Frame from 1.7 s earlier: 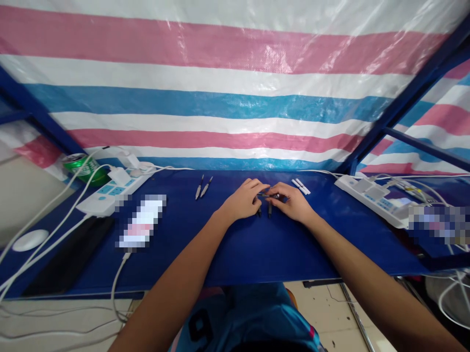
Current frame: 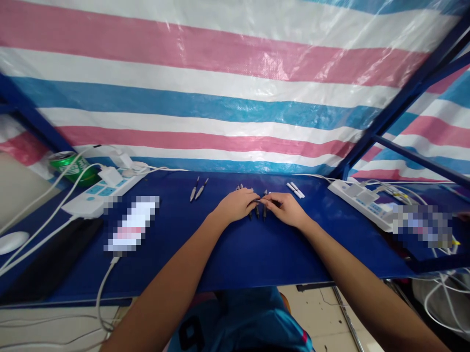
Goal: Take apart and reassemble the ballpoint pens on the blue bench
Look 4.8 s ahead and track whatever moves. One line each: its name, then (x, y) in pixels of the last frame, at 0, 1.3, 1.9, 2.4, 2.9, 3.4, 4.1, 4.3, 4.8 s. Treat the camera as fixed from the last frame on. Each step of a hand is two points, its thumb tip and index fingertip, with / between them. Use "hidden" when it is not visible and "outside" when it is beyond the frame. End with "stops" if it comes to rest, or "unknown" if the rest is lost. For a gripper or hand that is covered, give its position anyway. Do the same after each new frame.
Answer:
right hand: (264, 202)/(262, 207) (266, 198)/(268, 207) (262, 204)/(260, 207) (262, 207)/(259, 209) (261, 206)/(260, 208) (262, 207)/(259, 209) stops

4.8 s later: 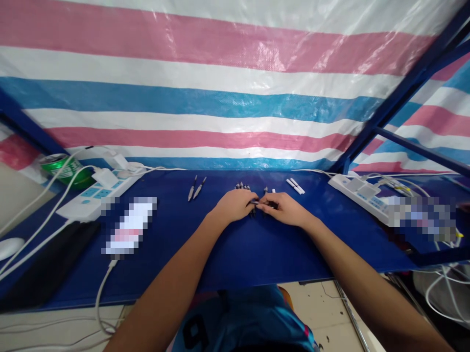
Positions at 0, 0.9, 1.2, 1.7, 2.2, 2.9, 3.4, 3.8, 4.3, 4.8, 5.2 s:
gray pen grip section: (253, 201) (252, 202) (253, 201) (256, 202) (254, 194) (244, 185) hidden hidden hidden hidden hidden
thin pen refill: (261, 203) (263, 203) (264, 202) (267, 201) (269, 192) (275, 182) (270, 186) (271, 198) stops
left hand: (254, 203)/(256, 204) (255, 204)/(258, 204) (256, 204)/(259, 204) (258, 205)/(262, 208) (258, 194)/(266, 191) (254, 182)/(259, 183) (250, 178)/(256, 176) (263, 194)/(266, 187) (258, 192)/(262, 188) (259, 195)/(268, 186) (263, 196)/(269, 177)
right hand: (259, 208)/(261, 210) (260, 208)/(263, 212) (261, 207)/(263, 212) (260, 204)/(263, 209) (266, 196)/(263, 196) (273, 187)/(273, 183) (270, 191)/(266, 187) (265, 200)/(258, 198) (265, 201)/(260, 198) (264, 202)/(256, 197) (265, 203)/(260, 200)

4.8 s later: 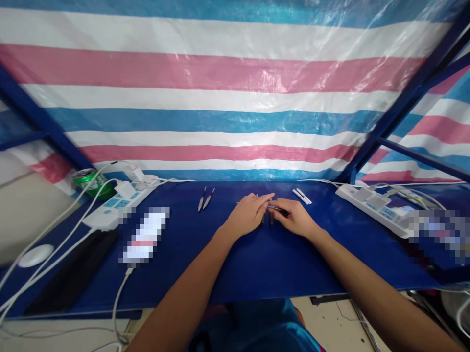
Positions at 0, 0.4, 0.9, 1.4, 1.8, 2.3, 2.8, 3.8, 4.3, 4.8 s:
left hand: (267, 205)/(275, 197) (271, 206)/(275, 188) (269, 206)/(276, 187) (270, 205)/(272, 181) (267, 208)/(274, 184) (266, 200)/(268, 183) (260, 207)/(266, 183) (256, 208)/(265, 193) (254, 210)/(263, 196) (265, 222)/(286, 195)

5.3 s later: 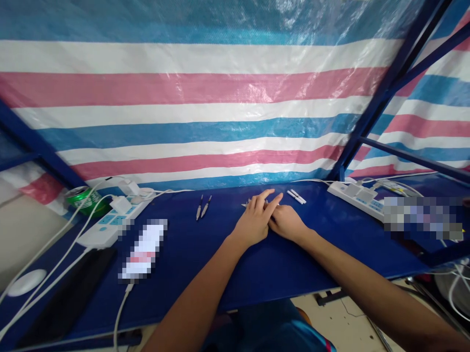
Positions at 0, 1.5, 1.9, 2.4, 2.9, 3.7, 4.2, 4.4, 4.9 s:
gray pen grip section: hidden (260, 213) (257, 209) (255, 209) (249, 202) (248, 198) (249, 200) stops
thin pen refill: hidden (269, 210) (272, 206) (270, 206) (273, 198) stops
left hand: (263, 222)/(284, 197) (264, 215)/(267, 213) (261, 210)/(264, 208) (262, 211)/(265, 208) (262, 205)/(260, 196) (260, 202)/(257, 196) (262, 204)/(260, 199) stops
right hand: (266, 216)/(260, 211) (268, 213)/(271, 212) (273, 210)/(271, 206) (272, 207)/(272, 206) (276, 203)/(277, 197) (274, 205)/(274, 200) stops

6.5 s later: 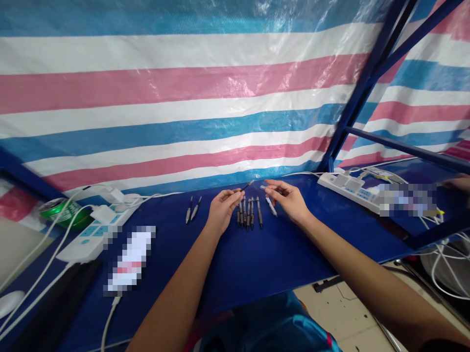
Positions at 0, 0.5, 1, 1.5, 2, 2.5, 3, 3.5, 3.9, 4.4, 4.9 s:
gray pen grip section: (236, 194) (236, 198) (234, 197) (235, 197) (241, 200) (241, 200) (246, 210) (242, 207) (238, 204) (243, 205) (247, 207)
thin pen refill: (248, 185) (246, 188) (245, 189) (247, 192) (251, 199) (252, 200) (254, 208) hidden hidden hidden hidden
white pen barrel: (271, 205) (271, 205) (273, 206) (271, 203) (264, 203) (265, 203) (263, 208) (264, 205) (261, 198) (264, 194) (260, 199)
left hand: (241, 195)/(233, 196) (246, 196)/(244, 195) (241, 197)/(241, 195) (238, 198)/(244, 195) (243, 203)/(250, 200) (242, 202)/(248, 200) (254, 210)/(259, 206) (253, 207)/(255, 205) (248, 202)/(249, 199) (252, 205)/(255, 201) (254, 209)/(257, 201)
right hand: (267, 191)/(266, 183) (271, 189)/(267, 181) (268, 205)/(277, 208) (266, 202)/(273, 206) (263, 206)/(268, 206) (264, 206)/(269, 204) (265, 211)/(263, 210) (262, 209)/(262, 208) (265, 203)/(265, 201) (268, 193)/(267, 196) (264, 199)/(261, 198)

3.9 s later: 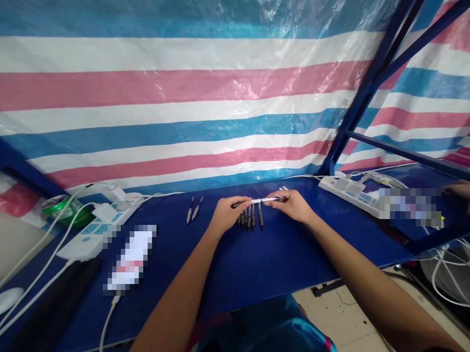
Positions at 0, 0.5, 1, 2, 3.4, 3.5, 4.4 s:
gray pen grip section: (239, 204) (244, 206) (248, 208) (248, 206) (251, 202) (252, 201) (248, 202)
left hand: (250, 203)/(251, 201) (253, 206)/(257, 202) (256, 210)/(259, 203) (252, 209)/(258, 197) (251, 205)/(257, 202) (251, 205)/(257, 203) (251, 200)/(256, 197)
right hand: (267, 205)/(266, 202) (270, 194)/(269, 198) (265, 200)/(262, 200) (264, 201)/(261, 199) (272, 191)/(271, 195) (274, 190)/(273, 195) (269, 198)/(264, 196)

